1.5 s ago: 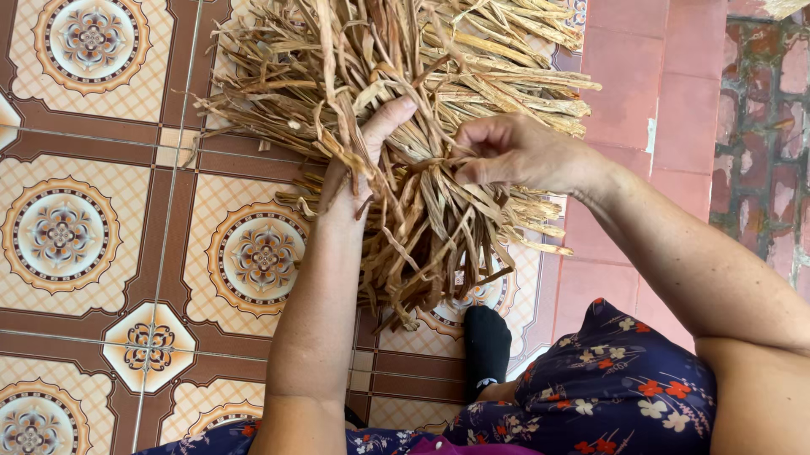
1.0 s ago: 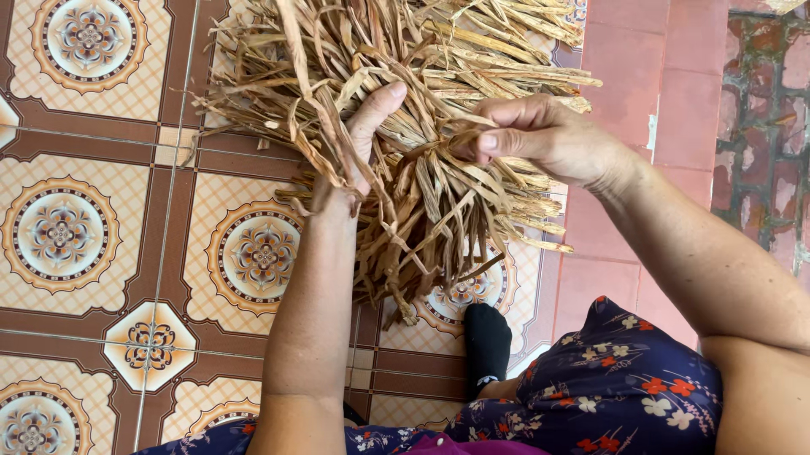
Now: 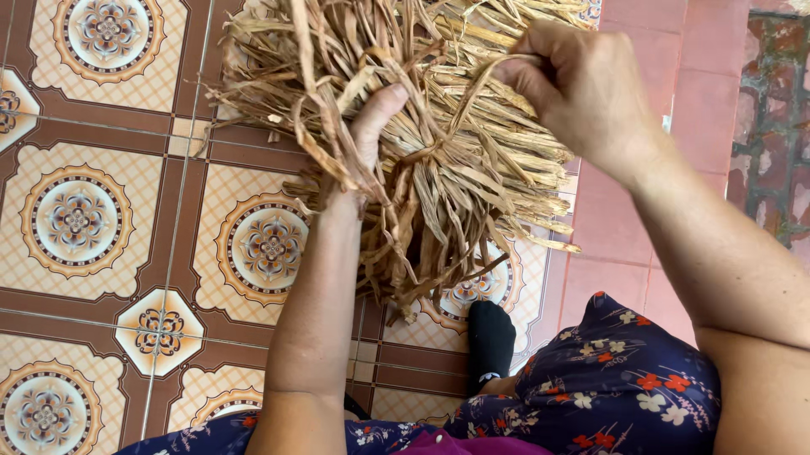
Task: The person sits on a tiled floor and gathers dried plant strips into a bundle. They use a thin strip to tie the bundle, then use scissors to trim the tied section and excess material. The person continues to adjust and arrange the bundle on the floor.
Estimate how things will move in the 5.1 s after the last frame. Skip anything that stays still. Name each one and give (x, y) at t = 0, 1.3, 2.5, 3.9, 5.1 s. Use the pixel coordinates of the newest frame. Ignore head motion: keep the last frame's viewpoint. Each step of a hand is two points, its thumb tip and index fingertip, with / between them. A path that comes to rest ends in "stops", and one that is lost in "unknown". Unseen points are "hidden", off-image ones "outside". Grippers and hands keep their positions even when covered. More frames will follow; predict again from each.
bundle of dried plant strips: (399, 139) (375, 124) (491, 157) (390, 234) (374, 229)
thin dried tying strip: (478, 83) (406, 192) hidden hidden hidden
dark metal scissors: hidden hidden (390, 272) hidden (303, 425)
left hand: (398, 101)/(379, 74) (406, 90)/(390, 67) (312, 142)/(278, 131) (381, 338)/(376, 308) (235, 440)/(251, 431)
right hand: (484, 93)/(495, 91) (428, 196)/(434, 186) (582, 189)/(584, 195) (528, 243)/(516, 220) (415, 248)/(387, 216)

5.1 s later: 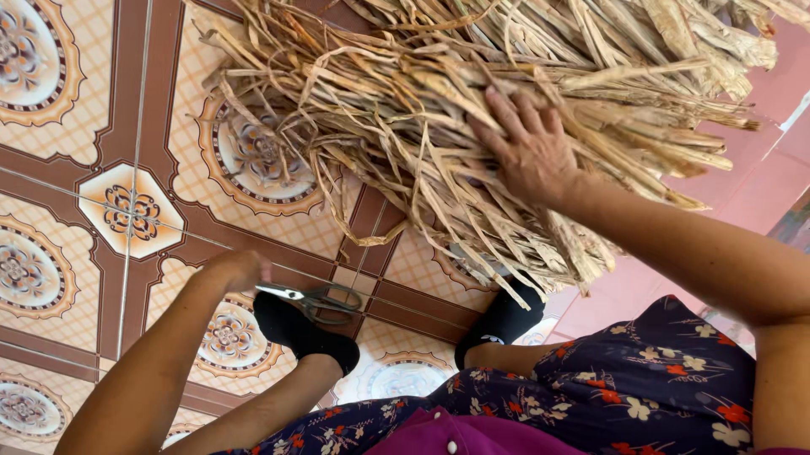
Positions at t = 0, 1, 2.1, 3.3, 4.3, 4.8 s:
bundle of dried plant strips: (443, 133) (439, 169) (432, 152) (426, 152) (446, 144) (444, 147)
dark metal scissors: (314, 298) (309, 255) stops
left hand: (250, 287)/(265, 283) (380, 264)/(426, 243) (303, 218)/(297, 195) (459, 224)/(460, 206) (491, 294)/(520, 251) (494, 298)/(519, 254)
right hand: (483, 172)/(464, 122) (509, 130)/(495, 71) (538, 86)/(535, 56) (461, 130)/(457, 56) (532, 64)/outside outside

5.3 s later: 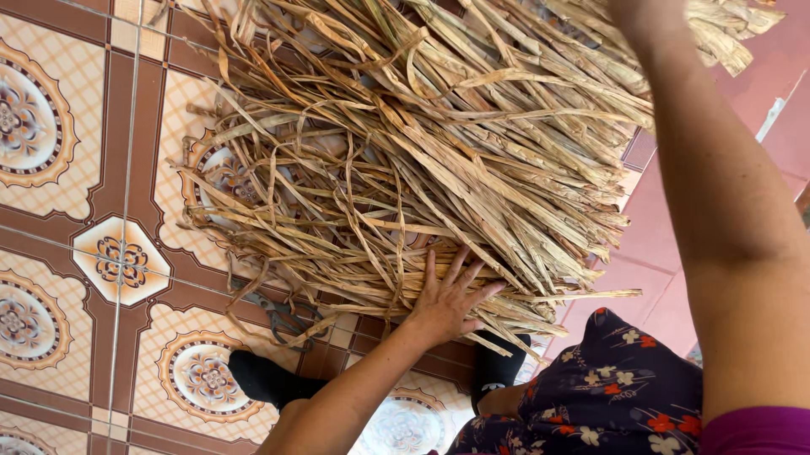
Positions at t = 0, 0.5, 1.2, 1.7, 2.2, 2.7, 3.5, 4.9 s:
bundle of dried plant strips: (411, 196) (395, 191) (407, 193) (399, 215) (405, 210) (406, 189) (458, 171) (450, 173)
left hand: (482, 329)/(504, 284) (483, 308)/(494, 279) (490, 278)/(506, 242) (416, 230)/(426, 210) (398, 213)/(402, 173) (407, 190)/(403, 152) (437, 155)/(436, 120) (463, 297)/(483, 252)

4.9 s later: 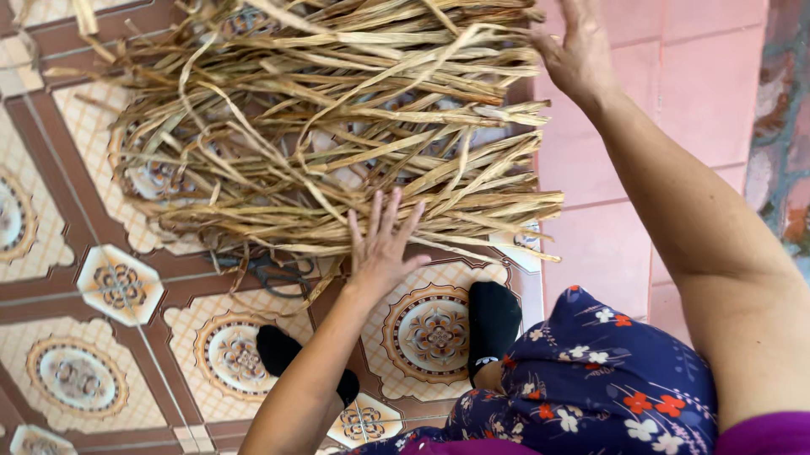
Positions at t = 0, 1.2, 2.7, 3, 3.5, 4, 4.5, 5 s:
bundle of dried plant strips: (342, 139) (329, 182) (243, 245) (244, 248) (256, 243) (267, 241) (239, 236) (249, 234)
left hand: (426, 250)/(418, 198) (425, 277)/(434, 246) (288, 212)/(251, 190) (294, 212)/(255, 190) (309, 215)/(273, 190) (314, 218)/(281, 193) (309, 215)/(273, 190) (284, 191)/(247, 164)
right hand: (539, 31)/outside (442, 116)/(420, 81) (304, 103)/(284, 73) (260, 90)/(243, 50) outside (278, 1)/outside (298, 55)/(273, 4) (317, 125)/(290, 81)

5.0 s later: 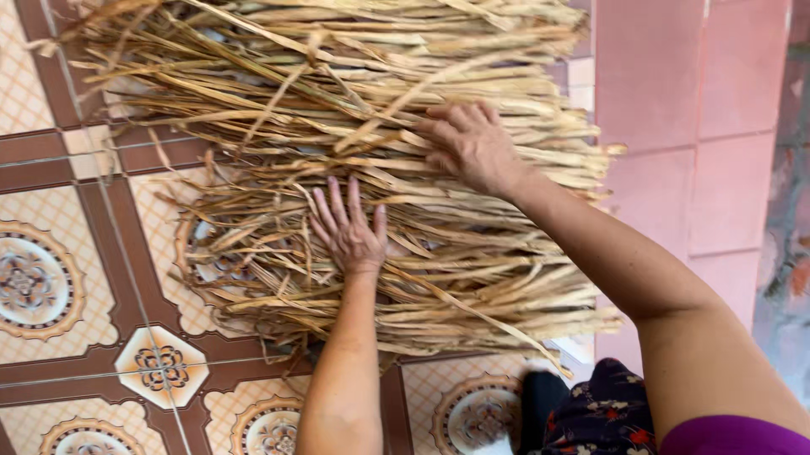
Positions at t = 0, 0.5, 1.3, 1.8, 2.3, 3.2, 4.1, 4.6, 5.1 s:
dark metal scissors: (316, 318) (316, 318) (316, 318) (316, 318) (316, 318) (316, 318) (316, 318) (316, 318) (304, 357)
single dried plant strip: (475, 313) (475, 313) (475, 313) (464, 252) (410, 203) hidden hidden hidden hidden
left hand: (378, 205)/(348, 177) (374, 243)/(357, 216) (445, 252)/(457, 230) (423, 253)/(421, 244) (392, 242)/(385, 226) (265, 256)/(253, 240) (252, 304)/(244, 299) (286, 307)/(278, 323) (273, 326)/(248, 325)
right hand: (430, 147)/(417, 107) (576, 78)/(584, 68) (630, 161)/(628, 134) (618, 134)/(612, 128) (551, 156)/(529, 142) (528, 196)/(527, 179) (488, 282)/(447, 281) (480, 296)/(448, 279) (491, 293)/(453, 280)

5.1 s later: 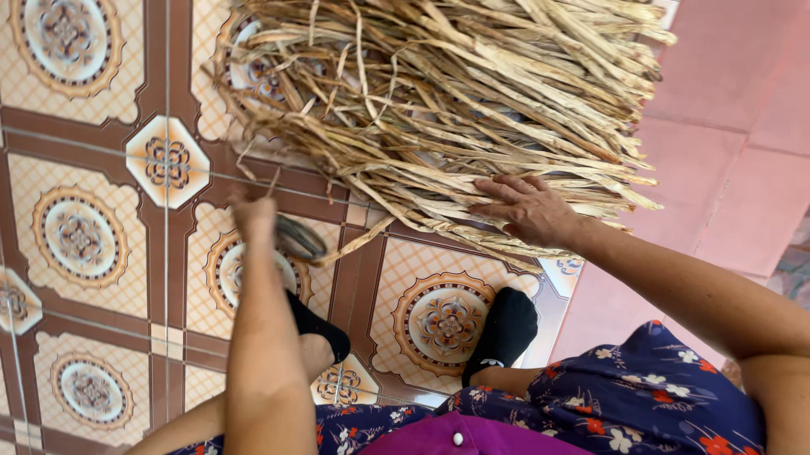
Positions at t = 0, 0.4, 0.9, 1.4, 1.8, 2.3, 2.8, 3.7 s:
bundle of dried plant strips: (443, 120) (443, 120) (443, 120) (443, 120) (435, 122) (431, 134) (426, 151) (429, 181)
dark metal scissors: (291, 235) (299, 183) (452, 209) (538, 166) (524, 152) (534, 133) (531, 105) (495, 15)
left hand: (270, 196)/(245, 187) (266, 159)/(168, 118) (428, 170)/(378, 127) (212, 111)/(128, 78) (330, 178)/(330, 139) (334, 116)/(349, 67) (370, 59)/(389, 1) (331, 378)/(348, 336)
right hand: (503, 235)/(469, 209) (478, 231)/(463, 205) (455, 236)/(444, 185) (525, 183)/(520, 141) (525, 169)/(530, 131) (540, 153)/(542, 118) (536, 112)/(539, 79) (494, 31)/(502, 6)

